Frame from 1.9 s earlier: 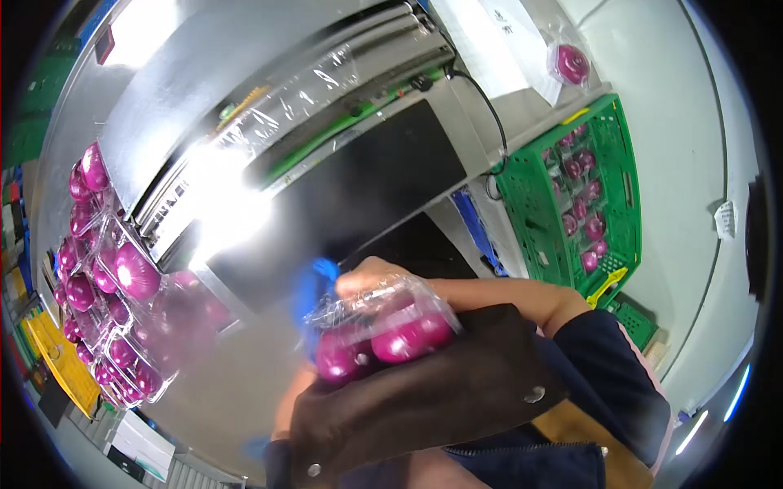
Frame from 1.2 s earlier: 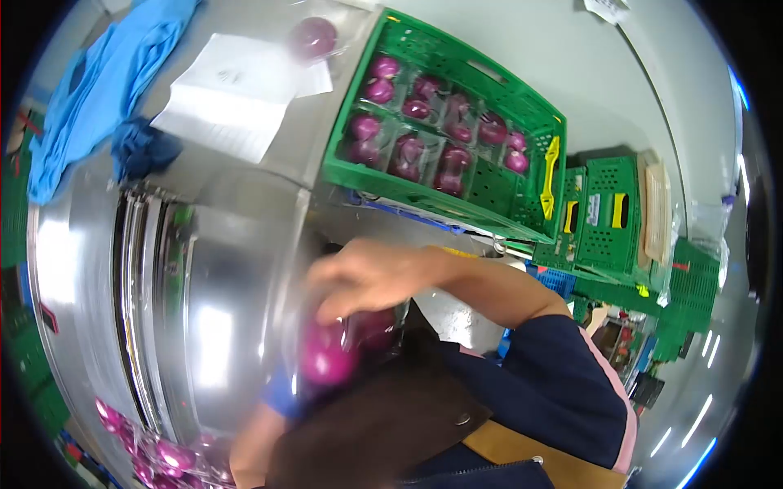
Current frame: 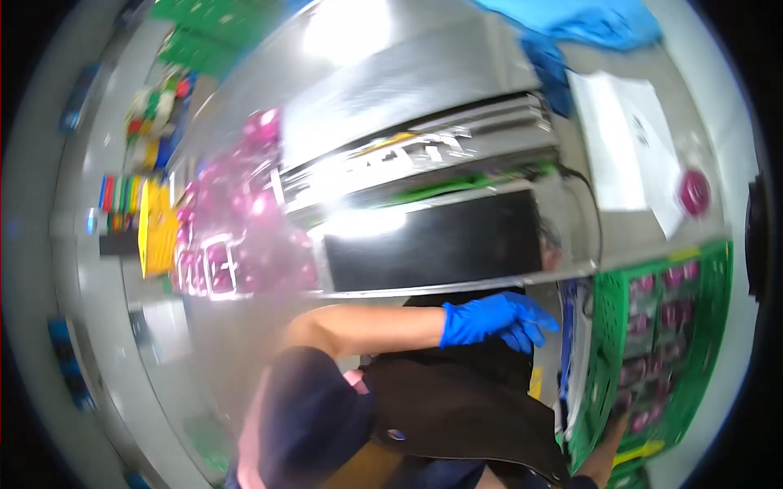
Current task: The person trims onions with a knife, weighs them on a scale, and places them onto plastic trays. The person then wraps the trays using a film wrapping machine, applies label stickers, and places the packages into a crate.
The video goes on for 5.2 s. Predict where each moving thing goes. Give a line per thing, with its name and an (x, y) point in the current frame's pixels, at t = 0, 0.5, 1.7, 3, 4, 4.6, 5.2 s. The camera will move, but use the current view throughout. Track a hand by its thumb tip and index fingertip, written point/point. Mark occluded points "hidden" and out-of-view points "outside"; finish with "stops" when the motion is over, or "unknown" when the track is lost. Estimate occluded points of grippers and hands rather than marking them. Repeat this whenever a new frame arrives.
clear tray of two red onions: (291, 254) (291, 254) (209, 244) (323, 91) (387, 259) (410, 347) (479, 381)
clear wrapping film: (410, 156) (410, 156) (410, 156) (352, 91) (449, 255) (441, 331) hidden
left hand: (541, 316)/(554, 327) (268, 260)/(278, 242) (198, 267)/(200, 256) (216, 102)/(227, 81) (326, 243)/(335, 258) (410, 299)/(419, 302) (513, 367)/(527, 363)
right hand: (641, 395)/(634, 396) (709, 265)/(710, 243) (210, 221)/(206, 201) outside (484, 205)/(505, 235) (385, 322)/(380, 315) (492, 356)/(505, 322)

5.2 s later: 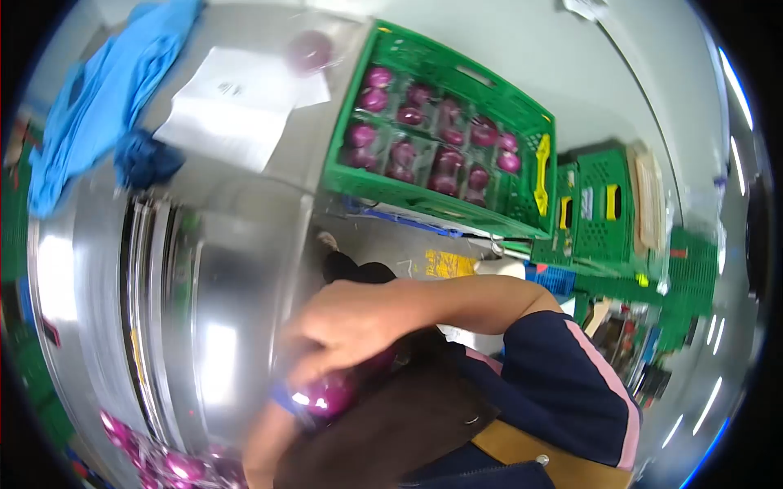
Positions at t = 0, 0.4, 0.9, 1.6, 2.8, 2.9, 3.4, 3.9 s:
clear tray of two red onions: (343, 379) (513, 171) (508, 203) (500, 209) hidden hidden (510, 184) (510, 184)
white sheet of label stickers: (232, 106) hidden hidden hidden (223, 102) (225, 101) (247, 185) (359, 227)
left hand: (353, 331)/(357, 314) (364, 238)/(371, 234) (412, 183)/(416, 196) (420, 171)/(422, 182) (303, 218)/(313, 205) (312, 221)/(321, 209) (259, 299)/(162, 276) (296, 302)/(245, 280)
right hand: (306, 370)/(289, 339) (540, 140)/(532, 155) (524, 176)/(527, 188) (514, 183)/(518, 201) (256, 169)/(246, 136) (254, 163)/(251, 134) (362, 141)/(332, 147) (472, 175)/(446, 153)

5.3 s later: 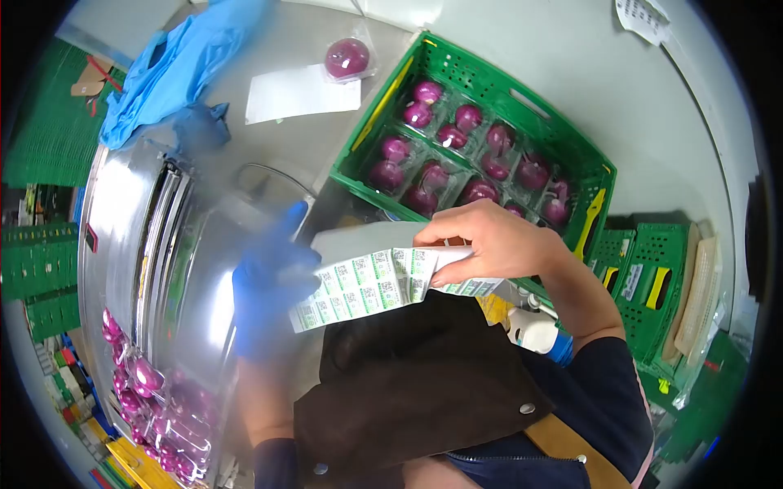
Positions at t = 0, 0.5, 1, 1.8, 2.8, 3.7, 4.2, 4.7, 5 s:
white sheet of label stickers: (379, 279) (415, 285) (397, 272) (410, 278) (451, 297) (502, 280) (509, 270) (498, 264) (486, 261)
left hand: (323, 287)/(290, 218) (361, 302)/(349, 241) (321, 261)/(329, 243) (323, 269)/(321, 269) (388, 266)/(378, 263) (436, 235)/(433, 235) (440, 232)/(436, 232) (432, 233)/(423, 236) (412, 240)/(402, 240)
right hand: (441, 281)/(421, 251) (469, 281)/(463, 255) (469, 269)/(470, 254) (478, 276)/(474, 265) (453, 259)/(453, 257) (573, 173)/(577, 176) (544, 156)/(545, 156) (512, 133)/(506, 121) (488, 112)/(481, 100)

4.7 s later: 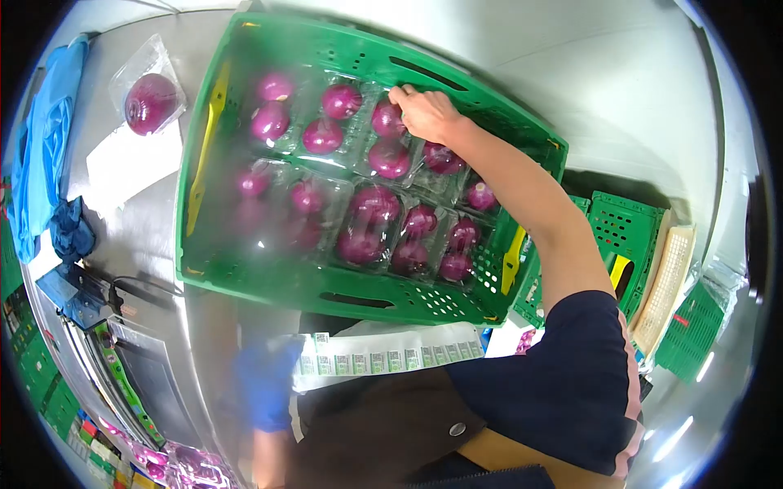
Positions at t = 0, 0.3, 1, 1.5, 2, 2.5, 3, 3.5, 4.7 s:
white sheet of label stickers: (385, 355) (372, 351) (335, 345) (327, 363) (350, 369) (336, 375) (348, 371) (326, 359) (300, 357)
left hand: (295, 343)/(289, 342) (279, 348)/(272, 342) (257, 346)/(257, 352) (245, 344)/(264, 347) (250, 347)/(261, 340) (247, 362)/(257, 362) (257, 357)/(262, 353) (213, 369)/(226, 366) (196, 369)/(207, 366)
right hand: (407, 114)/(397, 97) (359, 102)/(345, 86) (280, 83)/(261, 82) (254, 348)/(258, 335) (273, 367)/(269, 363) (272, 167)/(286, 148) (354, 199)/(355, 180) (368, 273)/(375, 264) (389, 335)/(384, 327)

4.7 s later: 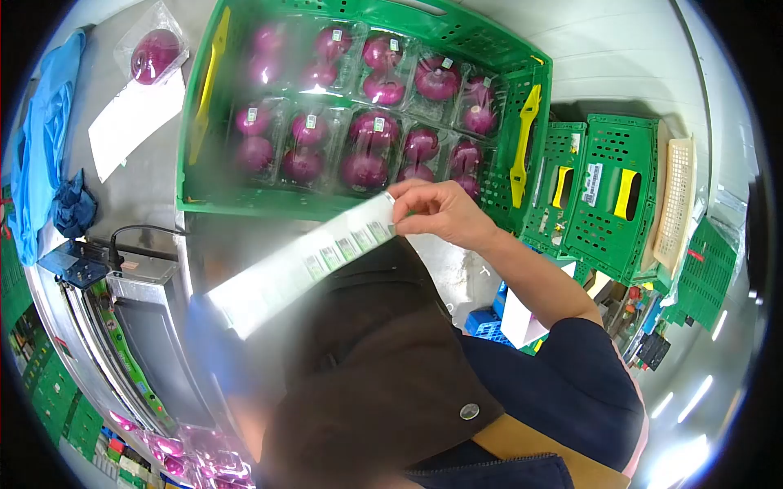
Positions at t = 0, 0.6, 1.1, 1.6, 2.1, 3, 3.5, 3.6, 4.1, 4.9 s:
white sheet of label stickers: (306, 265) (321, 277) (322, 279) (315, 271) (312, 272) (324, 273) (308, 278) (269, 295) (98, 160) (112, 149)
wrapped tray with one red onion: (155, 53) (155, 53) (155, 53) (155, 53) (155, 53) (155, 53) (155, 53) (155, 53) (155, 53) (141, 76)
left hand: (194, 303)/(207, 302) (204, 304)/(217, 306) (204, 311)/(218, 312) (201, 315)/(215, 310) (204, 307)/(215, 307) (212, 285)/(222, 284) (184, 323)/(195, 320) (163, 338)/(176, 331) (155, 415)/(145, 387) (156, 361)/(160, 336)
right hand: (401, 224)/(395, 216) (429, 136)/(442, 115) (438, 139)/(443, 125) (399, 237)/(380, 207) (405, 235)/(393, 226) (475, 149)/(482, 142) (351, 198)/(339, 157) (280, 316)/(263, 281) (95, 147)/(113, 131) (157, 43)/(167, 34)

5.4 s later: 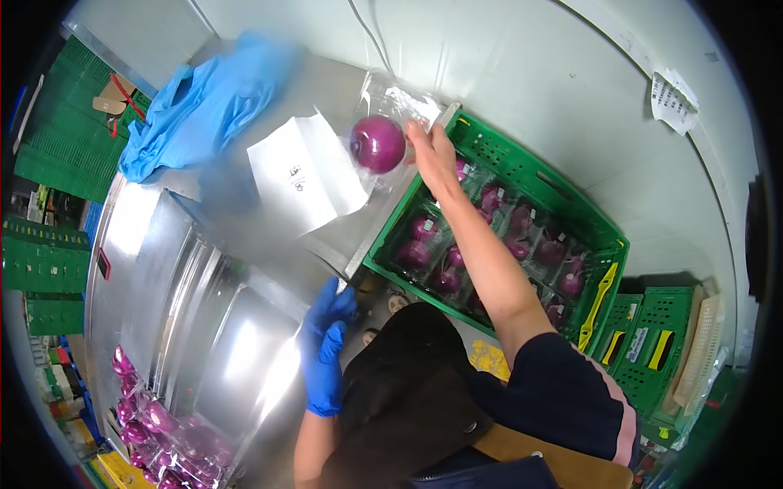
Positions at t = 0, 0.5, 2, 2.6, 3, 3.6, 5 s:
wrapped tray with one red onion: (385, 134) (386, 328) (476, 170) (449, 185) stops
clear tray with one large red onion: (158, 417) (158, 417) (158, 417) (154, 415) (141, 424) (135, 312) (141, 312)
left hand: (342, 326)/(333, 288) (346, 318)/(348, 291) (226, 393)/(222, 375) (180, 431)/(186, 419) (159, 442)/(162, 435) (133, 344)/(141, 348) (125, 329)/(122, 323)
right hand: (410, 123)/(414, 127) (449, 269)/(425, 245) (487, 165)/(507, 158) (130, 393)/(123, 386) (119, 392)/(113, 385) (147, 297)/(143, 278) (128, 279)/(139, 265)

